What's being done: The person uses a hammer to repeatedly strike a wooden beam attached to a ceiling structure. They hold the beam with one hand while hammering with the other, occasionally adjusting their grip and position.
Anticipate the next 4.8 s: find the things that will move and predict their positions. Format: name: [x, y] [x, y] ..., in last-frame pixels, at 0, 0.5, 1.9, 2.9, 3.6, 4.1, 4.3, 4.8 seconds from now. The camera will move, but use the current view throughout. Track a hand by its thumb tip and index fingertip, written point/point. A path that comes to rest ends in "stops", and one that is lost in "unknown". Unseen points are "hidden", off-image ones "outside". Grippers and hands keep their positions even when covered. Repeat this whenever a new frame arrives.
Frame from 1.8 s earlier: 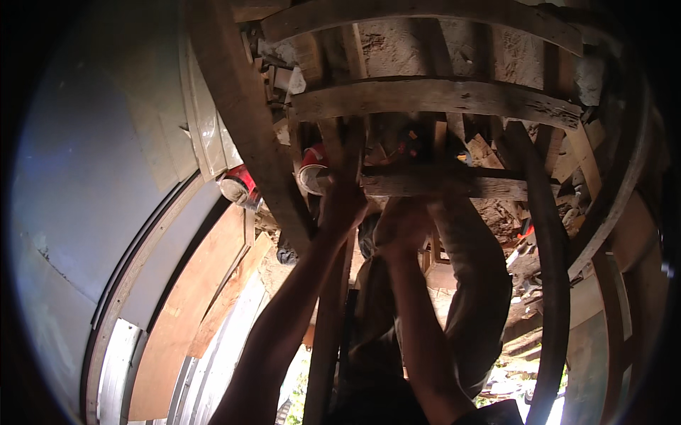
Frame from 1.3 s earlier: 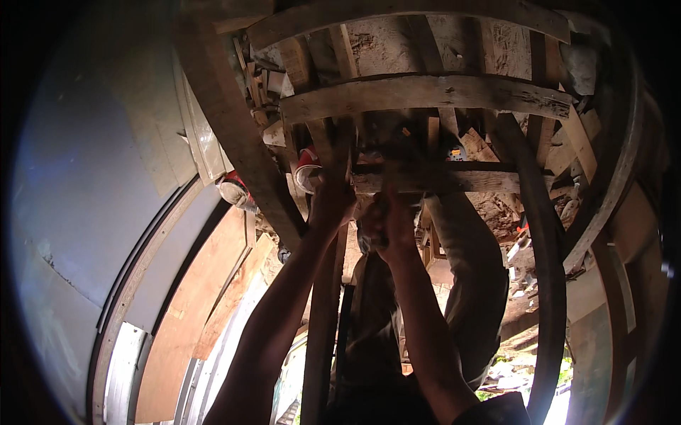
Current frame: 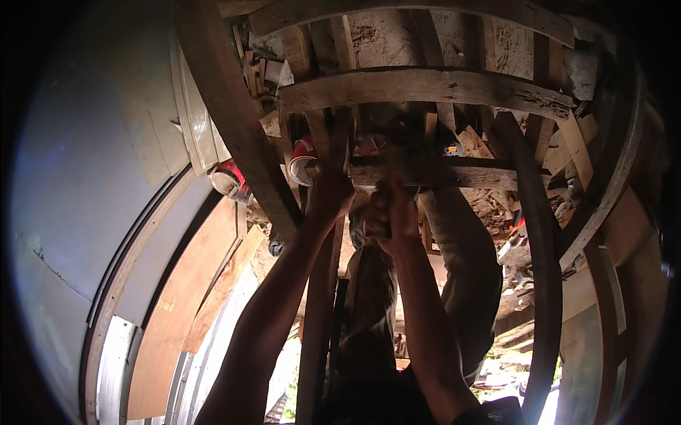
claw hammer with wooden handle: [393, 168] [405, 172] [451, 178] [446, 178] [431, 199] [403, 219] [405, 213] [417, 217]
left hand: [346, 186]/[339, 184] [348, 179]/[338, 179] [345, 175]/[326, 169] [378, 296]/[370, 289] [373, 242]/[372, 241] [370, 213]/[365, 212] [369, 214]/[364, 213] [373, 218]/[369, 217]
right hand: [398, 169]/[383, 184] [395, 170]/[382, 187] [444, 192]/[446, 213] [443, 197]/[451, 190] [429, 216]/[435, 206] [409, 231]/[407, 219] [407, 227]/[410, 217] [419, 233]/[423, 224]

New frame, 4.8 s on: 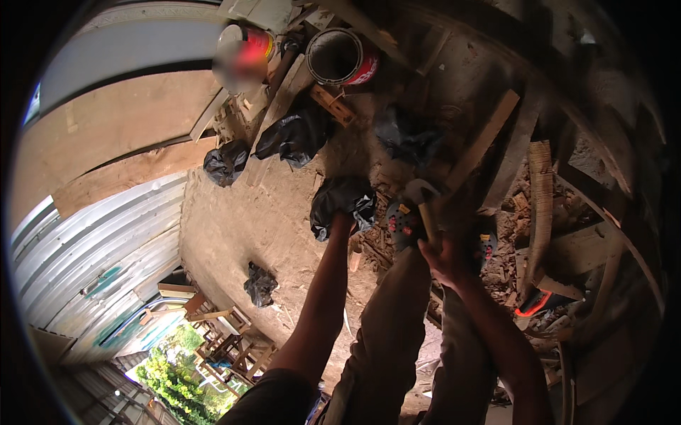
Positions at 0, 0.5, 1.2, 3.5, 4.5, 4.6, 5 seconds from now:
claw hammer with wooden handle: [429, 218] [438, 214] [439, 240] [514, 28] hidden hidden hidden
left hand: [351, 208]/[346, 205] [352, 205]/[345, 205] [325, 214]/[326, 216] unknown
right hand: [420, 242]/[428, 237] [428, 237]/[439, 232] [424, 266]/[438, 268] [495, 8]/[456, 15] unknown

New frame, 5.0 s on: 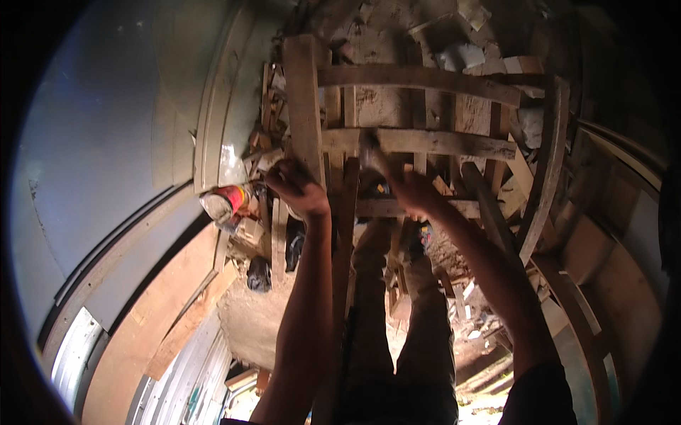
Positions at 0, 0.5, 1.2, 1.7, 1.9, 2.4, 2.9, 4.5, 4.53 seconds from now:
claw hammer with wooden handle: [383, 165] [391, 151] [412, 37] [410, 75] [452, 85] [424, 173] [419, 210] [436, 231] [436, 231]
left hand: [293, 165]/[285, 164] [292, 164]/[290, 162] [281, 171]/[280, 167] [307, 181]/[277, 163] [291, 181]/[290, 166] [294, 173]/[289, 172] [297, 170]/[295, 173] [357, 187]/[364, 186] [358, 187]/[364, 185]
right hand: [385, 169]/[393, 173] [392, 160]/[402, 178] [412, 58]/[398, 84] [415, 105]/[402, 117] [417, 109]/[409, 122] [429, 176]/[415, 197] [419, 208]/[403, 220] [426, 244]/[425, 251] [425, 244]/[424, 251]

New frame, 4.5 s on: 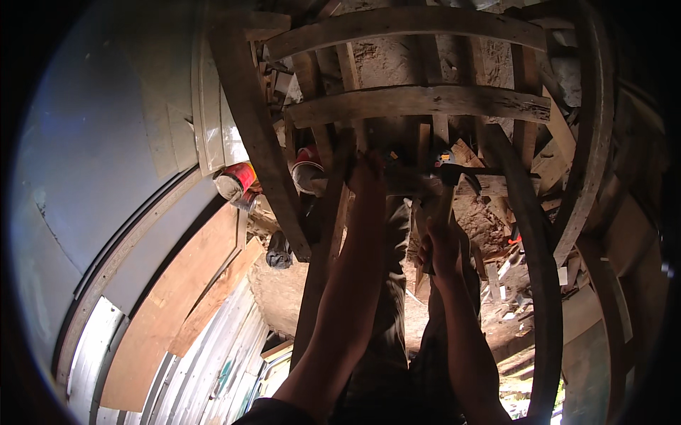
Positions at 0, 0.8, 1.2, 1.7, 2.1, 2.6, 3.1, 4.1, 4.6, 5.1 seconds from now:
claw hammer with wooden handle: [445, 202] [398, 176] [398, 177] [396, 180] [399, 176] [409, 172] [402, 166] [414, 163] [396, 167] [392, 163]
small metal nails: hidden hidden hidden hidden hidden hidden hidden hidden [203, 105] [214, 98]
left hand: [355, 152]/[363, 149] [359, 149]/[360, 146] [355, 151]/[363, 146] [360, 150]/[361, 149] [364, 146]/[365, 144] [359, 140]/[363, 141] [358, 140]/[365, 141] [357, 137]/[360, 136] [256, 83]/[223, 95] [245, 83]/[237, 107]
right hand: [430, 219]/[430, 228] [396, 183]/[387, 200] [396, 187]/[388, 205] [390, 192]/[386, 212] [396, 185]/[387, 200] [401, 179]/[393, 194] [398, 173]/[391, 189] [399, 175]/[391, 183] [382, 171]/[377, 182] [409, 166]/[391, 182]

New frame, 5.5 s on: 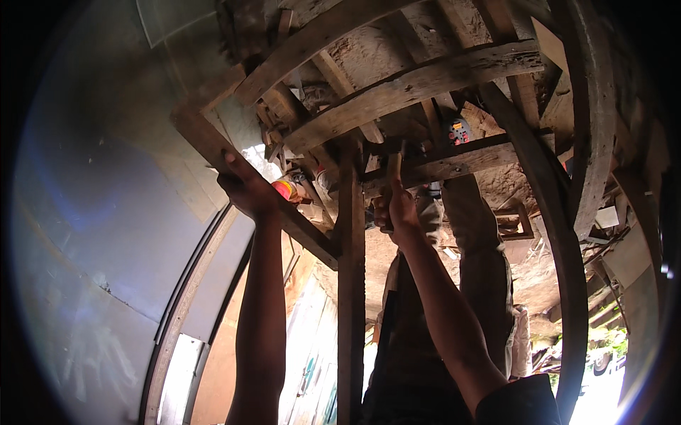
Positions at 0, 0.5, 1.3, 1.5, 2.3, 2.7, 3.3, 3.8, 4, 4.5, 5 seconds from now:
claw hammer with wooden handle: [394, 170] [400, 171] [389, 170] [416, 172] [406, 171] [442, 165] [388, 178] [383, 176] [413, 178] [439, 181] [392, 174]
right hand: [405, 171]/[390, 188] [404, 177]/[392, 201] [399, 181]/[384, 201] [412, 182]/[391, 200] [402, 177]/[385, 199] [442, 173]/[418, 189] [390, 183]/[375, 204] [396, 185]/[377, 203] [400, 188]/[379, 205] [432, 182]/[410, 193] [398, 179]/[383, 198]

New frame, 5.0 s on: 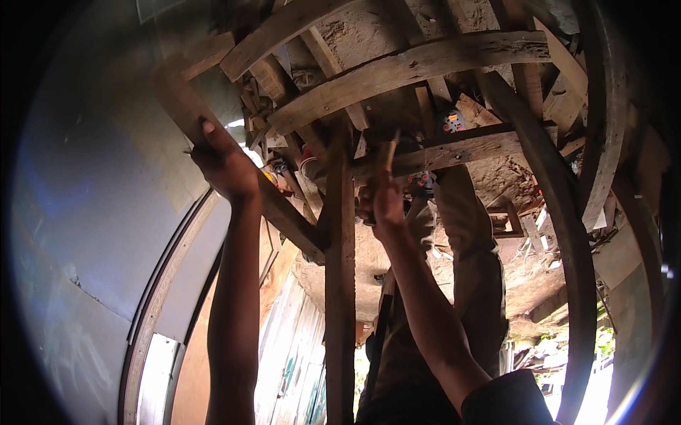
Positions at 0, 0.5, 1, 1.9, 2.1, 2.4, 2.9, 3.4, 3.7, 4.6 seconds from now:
claw hammer with wooden handle: [388, 157] [401, 152] [459, 151] [477, 153] [392, 153] [397, 165] [387, 160] [408, 160] [378, 155] [400, 144]
right hand: [395, 164]/[377, 184] [403, 162]/[382, 186] [456, 154]/[426, 166] [457, 163]/[430, 169] [394, 163]/[375, 182] [399, 172]/[375, 188] [396, 177]/[384, 199] [410, 167]/[384, 185] [383, 165]/[370, 191] [399, 151]/[383, 174]

